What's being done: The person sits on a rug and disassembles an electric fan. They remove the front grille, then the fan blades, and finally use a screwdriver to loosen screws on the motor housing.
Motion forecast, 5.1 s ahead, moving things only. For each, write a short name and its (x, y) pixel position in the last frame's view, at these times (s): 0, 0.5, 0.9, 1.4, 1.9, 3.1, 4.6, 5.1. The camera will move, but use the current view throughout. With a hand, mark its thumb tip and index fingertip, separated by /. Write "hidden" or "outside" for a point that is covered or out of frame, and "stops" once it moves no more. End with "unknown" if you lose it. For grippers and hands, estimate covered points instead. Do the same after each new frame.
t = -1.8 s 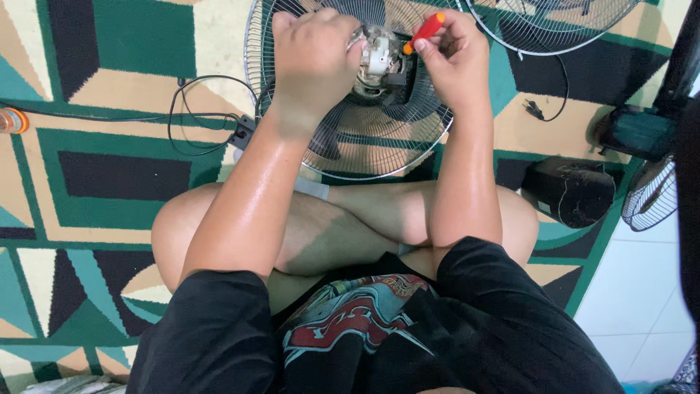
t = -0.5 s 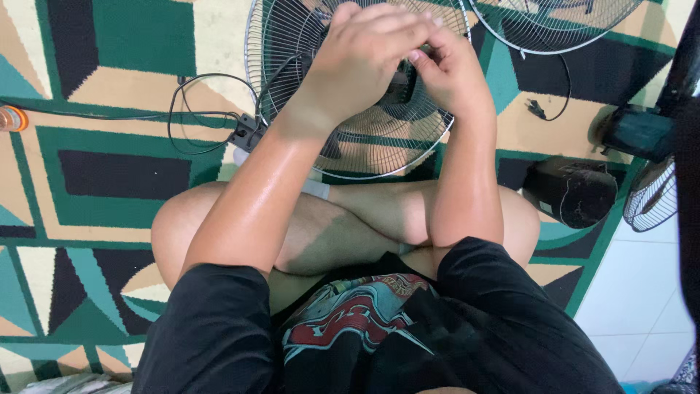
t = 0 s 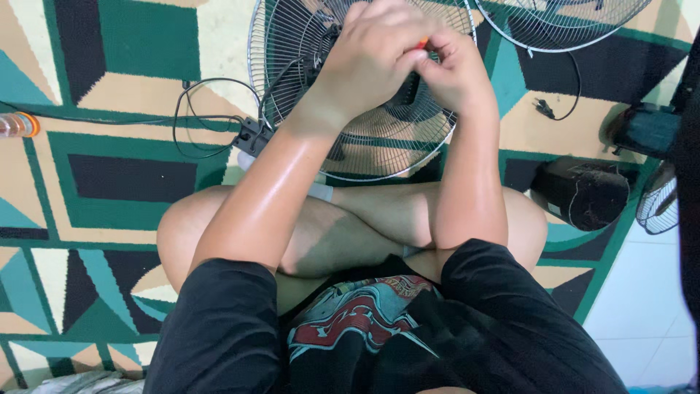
red and orange screwdriver: (422, 45) (421, 52) (417, 55) (415, 53) (414, 51) (368, 19) (375, 56) (378, 61)
fan head with exposed motor and wire grille: (369, 66) (396, 69) (404, 72) (400, 71) (390, 73) (390, 73) (368, 72) (374, 68)
left hand: (417, 55)/(427, 29) (428, 63)/(445, 32) (433, 66)/(428, 43) (426, 66)/(421, 45) (429, 51)/(401, 42) (378, 8)/outside (369, 52)/(370, 44) (367, 55)/(373, 47)
right hand: (406, 60)/(405, 44) (407, 71)/(407, 50) (408, 69)/(420, 49) (404, 75)/(414, 49) (422, 84)/(425, 79) (475, 73)/(481, 77) (423, 70)/(428, 66) (424, 67)/(427, 67)

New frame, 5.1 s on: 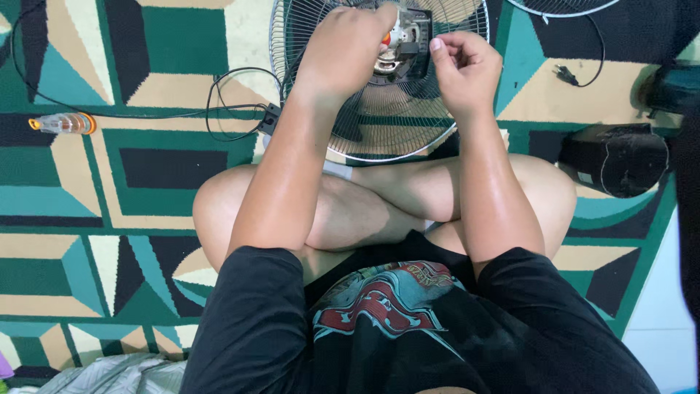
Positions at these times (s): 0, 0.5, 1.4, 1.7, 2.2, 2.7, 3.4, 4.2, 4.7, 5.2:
red and orange screwdriver: (386, 39) (386, 39) (386, 38) (385, 38) (372, 43) (378, 42) (388, 39) (415, 36) (388, 44) (397, 48)
left hand: (374, 34)/(379, 26) (376, 33)/(382, 23) (373, 33)/(382, 24) (375, 35)/(378, 27) (373, 46)/(356, 33) (409, 39)/(388, 39) (395, 48)/(390, 32) (419, 47)/(409, 26) (397, 56)/(386, 38) (399, 55)/(397, 39)
right hand: (435, 43)/(438, 43) (435, 42)/(437, 43) (436, 40)/(437, 44) (435, 39)/(438, 43) (434, 40)/(437, 43) (421, 42)/(425, 38) (391, 58)/(390, 32) (391, 38)/(399, 18) (385, 58)/(391, 26) (392, 55)/(388, 35)

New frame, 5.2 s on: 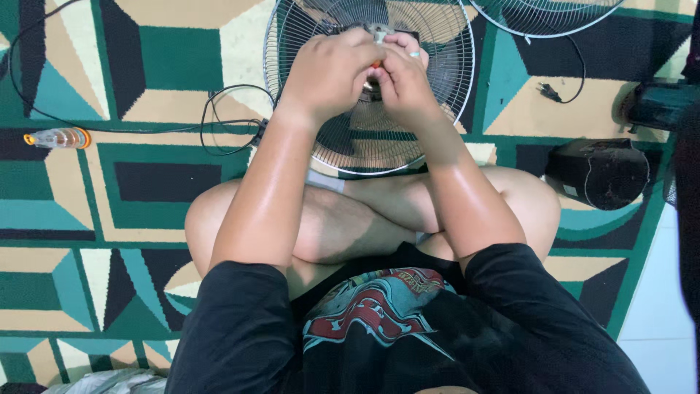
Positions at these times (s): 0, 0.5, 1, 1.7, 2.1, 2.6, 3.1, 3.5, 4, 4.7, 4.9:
left hand: (378, 72)/(376, 56) (382, 71)/(379, 52) (386, 70)/(373, 57) (385, 69)/(367, 59) (376, 71)/(363, 53) (377, 79)/(374, 58) (397, 81)/(364, 62) (374, 80)/(371, 65) (380, 71)/(374, 55) stops
right hand: (375, 72)/(370, 54) (380, 73)/(373, 60) (368, 77)/(373, 56) (371, 71)/(378, 55) (372, 72)/(369, 54) (372, 79)/(365, 70) (369, 76)/(370, 60) stops

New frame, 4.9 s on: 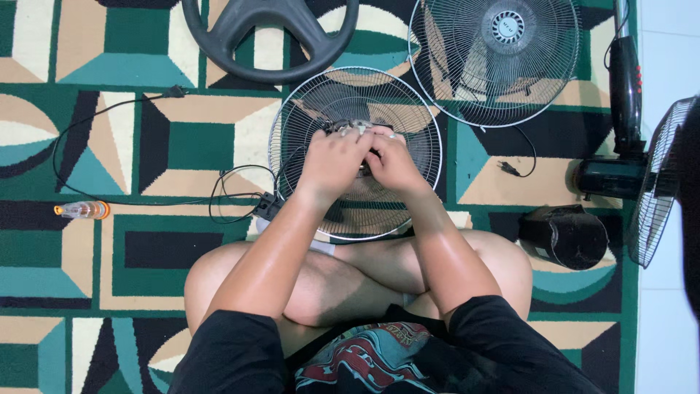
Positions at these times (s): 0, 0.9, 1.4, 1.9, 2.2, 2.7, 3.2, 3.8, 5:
red and orange screwdriver: hidden hidden hidden hidden (363, 147) hidden hidden hidden (385, 126)
fan head with exposed motor and wire grille: (357, 151) (357, 148) (357, 148) (357, 147) (357, 146) (355, 146) (356, 146) (356, 146) (350, 138)
left hand: (363, 152)/(363, 137) (365, 150)/(362, 142) (370, 152)/(358, 143) (360, 153)/(356, 142) (373, 159)/(354, 147) (367, 152)/(354, 147) (367, 150)/(358, 135) (369, 149)/(354, 138) (317, 142)/(313, 136)
right hand: (366, 154)/(359, 140) (363, 153)/(360, 142) (360, 153)/(363, 137) (359, 155)/(359, 142) (360, 155)/(358, 143) (359, 152)/(361, 135) (365, 149)/(361, 132) (359, 153)/(360, 134) (382, 130)/(382, 113)

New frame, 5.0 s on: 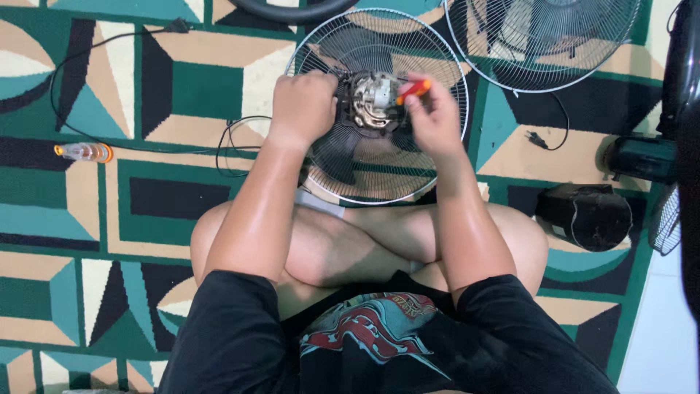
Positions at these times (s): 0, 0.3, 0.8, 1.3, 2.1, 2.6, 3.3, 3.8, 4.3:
red and orange screwdriver: (412, 92) (453, 78) (412, 91) (392, 101) (395, 95) (393, 99) (381, 108) (391, 104) (442, 83)
left hand: (337, 102)/(333, 95) (360, 105)/(359, 98) (364, 104)/(359, 95) (362, 102)/(358, 95) (363, 103)/(358, 94) (361, 102)/(357, 95) (360, 105)/(357, 97) (361, 101)/(357, 94) (353, 87)/(348, 53)
right hand: (409, 97)/(411, 77) (450, 74)/(458, 62) (406, 94)/(415, 77) (389, 106)/(394, 89) (392, 98)/(397, 84) (389, 102)/(396, 88) (389, 115)/(381, 101) (393, 109)/(392, 96) (438, 82)/(457, 63)

